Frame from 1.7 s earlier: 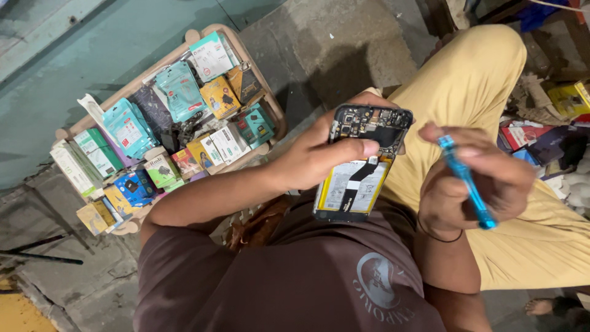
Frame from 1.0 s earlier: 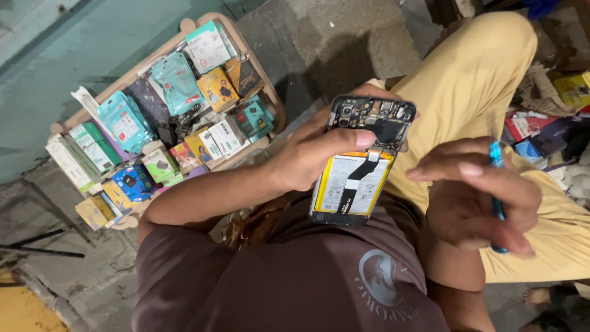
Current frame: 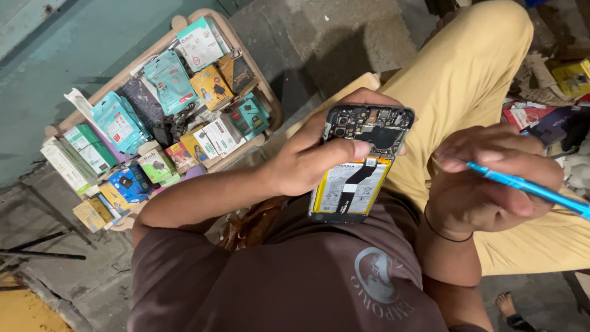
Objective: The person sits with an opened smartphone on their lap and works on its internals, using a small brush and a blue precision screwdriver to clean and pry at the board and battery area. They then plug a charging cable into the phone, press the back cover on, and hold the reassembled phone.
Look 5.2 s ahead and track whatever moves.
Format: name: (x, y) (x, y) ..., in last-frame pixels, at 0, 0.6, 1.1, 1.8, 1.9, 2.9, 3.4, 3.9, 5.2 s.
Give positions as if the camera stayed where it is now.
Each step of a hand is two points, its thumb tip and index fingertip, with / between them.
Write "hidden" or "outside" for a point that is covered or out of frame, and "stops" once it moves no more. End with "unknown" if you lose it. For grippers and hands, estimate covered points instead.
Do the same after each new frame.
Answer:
opened black smartphone: (360, 164) (361, 167) (361, 167) (361, 167) (361, 167) (337, 118) (315, 79) (308, 80) outside
blue precision screwdriver: (516, 183) (467, 185) (467, 183) (462, 182) (462, 182) outside hidden hidden (423, 104)
left hand: (363, 149)/(393, 119) (365, 153)/(395, 127) (364, 154)/(397, 125) (365, 156)/(397, 124) (365, 156)/(397, 124) (335, 98)/(368, 71) (307, 58)/(341, 42) (300, 58)/(334, 48) outside
right hand: (511, 202)/(493, 150) (419, 163)/(432, 150) (415, 158)/(429, 145) (412, 160)/(425, 144) (410, 161)/(424, 142) outside unknown

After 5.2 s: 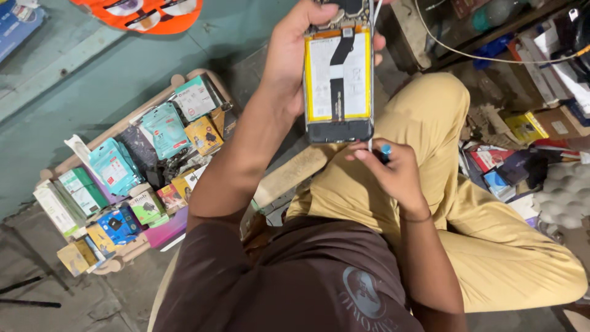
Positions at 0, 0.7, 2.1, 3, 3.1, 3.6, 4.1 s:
opened black smartphone: (338, 66) (329, 53) (321, 52) (319, 65) (319, 67) (320, 73) (324, 74)
blue precision screwdriver: (384, 152) (510, 198) (390, 172) (389, 182) (388, 183) (389, 193) (399, 197)
white charging cable: (372, 83) (433, 101) (418, 101) (425, 110) (423, 111) (417, 114) (399, 115)
left hand: (329, 6)/(376, 14) outside/(343, 6) (294, 7)/(315, 6) (272, 9)/(312, 22) (271, 11)/(316, 23) (272, 17)/(322, 27) (287, 21)/(315, 25)
right hand: (361, 153)/(356, 151) (495, 181)/(482, 174) (365, 129)/(376, 128) (369, 141)/(379, 139) (368, 143)/(378, 140) (367, 146)/(379, 151) (377, 149)/(383, 148)

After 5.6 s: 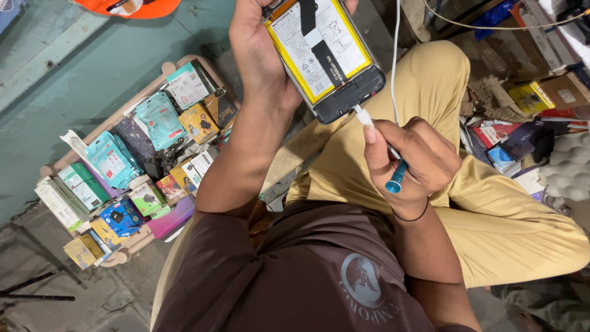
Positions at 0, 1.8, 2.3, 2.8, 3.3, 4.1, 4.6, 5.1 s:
blue precision screwdriver: (398, 174) (392, 144) (401, 146) (410, 156) (410, 177) (418, 180) (420, 178) (415, 182)
white charging cable: (393, 88) (406, 71) (414, 73) (415, 79) (410, 90) (414, 93) (419, 92) (412, 95)
right hand: (374, 122)/(378, 126) (367, 90)/(377, 92) (368, 98)/(382, 98) (370, 108)/(383, 108) (375, 122)/(391, 118) (382, 126)/(396, 123) stops

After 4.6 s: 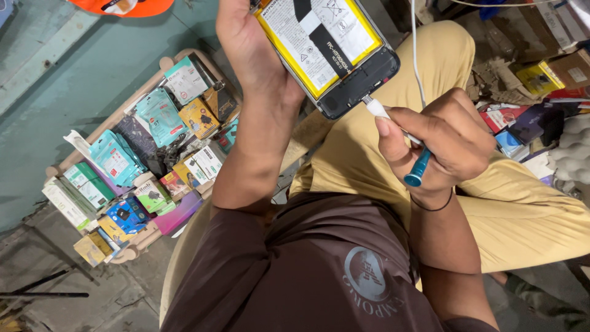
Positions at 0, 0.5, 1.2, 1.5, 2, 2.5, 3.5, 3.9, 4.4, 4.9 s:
opened black smartphone: (319, 41) (314, 46) (315, 42) (317, 47) (324, 51) (347, 72) (384, 70) (396, 63) (370, 71) (314, 83)
blue precision screwdriver: (420, 165) (416, 168) (399, 153) (397, 147) (412, 139) (370, 112) (429, 96) (430, 103) (431, 86) (417, 97)
white charging cable: (418, 76) (411, 79) (379, 37) (373, 15) outside outside (346, 14) (315, 39) outside (325, 7)
left hand: outside outside (279, 3)/outside (294, 18)/outside (317, 34)/outside (354, 64)/(374, 24) (414, 99)/(383, 16) (431, 96)/(386, 30) (404, 77)/(360, 25) (345, 58)/(309, 38)
right hand: (380, 113)/(395, 110) (378, 112)/(391, 112) (370, 113)/(380, 108) (371, 112)/(380, 108) (369, 118)/(394, 94) (332, 132)/(366, 63) (372, 127)/(382, 58) (384, 122)/(387, 78) (396, 91)/(407, 63) (380, 89)/(398, 74)

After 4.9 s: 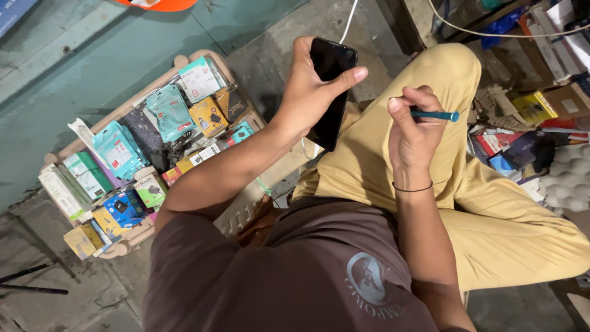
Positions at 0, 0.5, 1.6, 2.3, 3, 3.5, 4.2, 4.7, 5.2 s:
opened black smartphone: (330, 92) (329, 98) (338, 98) (339, 101) (340, 101) (339, 102) (340, 102) (348, 107) (348, 108)
blue precision screwdriver: (426, 114) (419, 114) (400, 111) (403, 117) (404, 120) (404, 120) (405, 121) (412, 115) (412, 116)
white charging cable: (349, 22) (368, 28) (370, 34) stops
left hand: (362, 71)/(329, 50) (354, 63)/(332, 52) (365, 75)/(337, 52) (371, 80)/(340, 56) (371, 82)/(341, 55) (368, 82)/(341, 55) (370, 83)/(342, 56) (371, 82)/(354, 64) (372, 82)/(356, 64)
right hand: (391, 103)/(409, 91) (445, 98)/(414, 83) (383, 105)/(384, 96) (382, 109)/(386, 103) (381, 111)/(385, 106) (380, 111)/(383, 106) (380, 111)/(385, 106) (392, 105)/(396, 100) (390, 106)/(393, 101)

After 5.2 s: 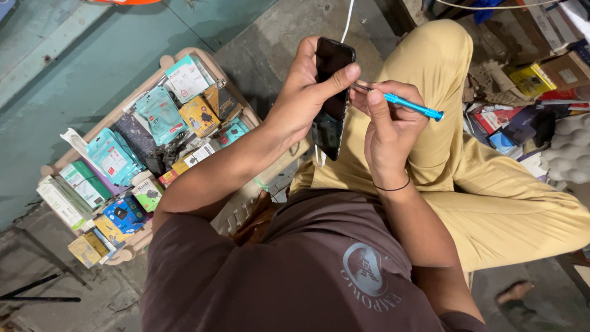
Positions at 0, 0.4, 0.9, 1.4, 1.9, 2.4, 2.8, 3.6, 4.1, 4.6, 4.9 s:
blue precision screwdriver: (399, 101) (402, 100) (403, 102) (402, 105) (402, 106) (401, 108) (396, 114) stops
right hand: (375, 92)/(379, 87) (379, 92)/(383, 86) (378, 94)/(382, 88) (377, 96)/(381, 90) (378, 99)/(383, 94) (382, 101)/(388, 98) (375, 109)/(380, 103) stops

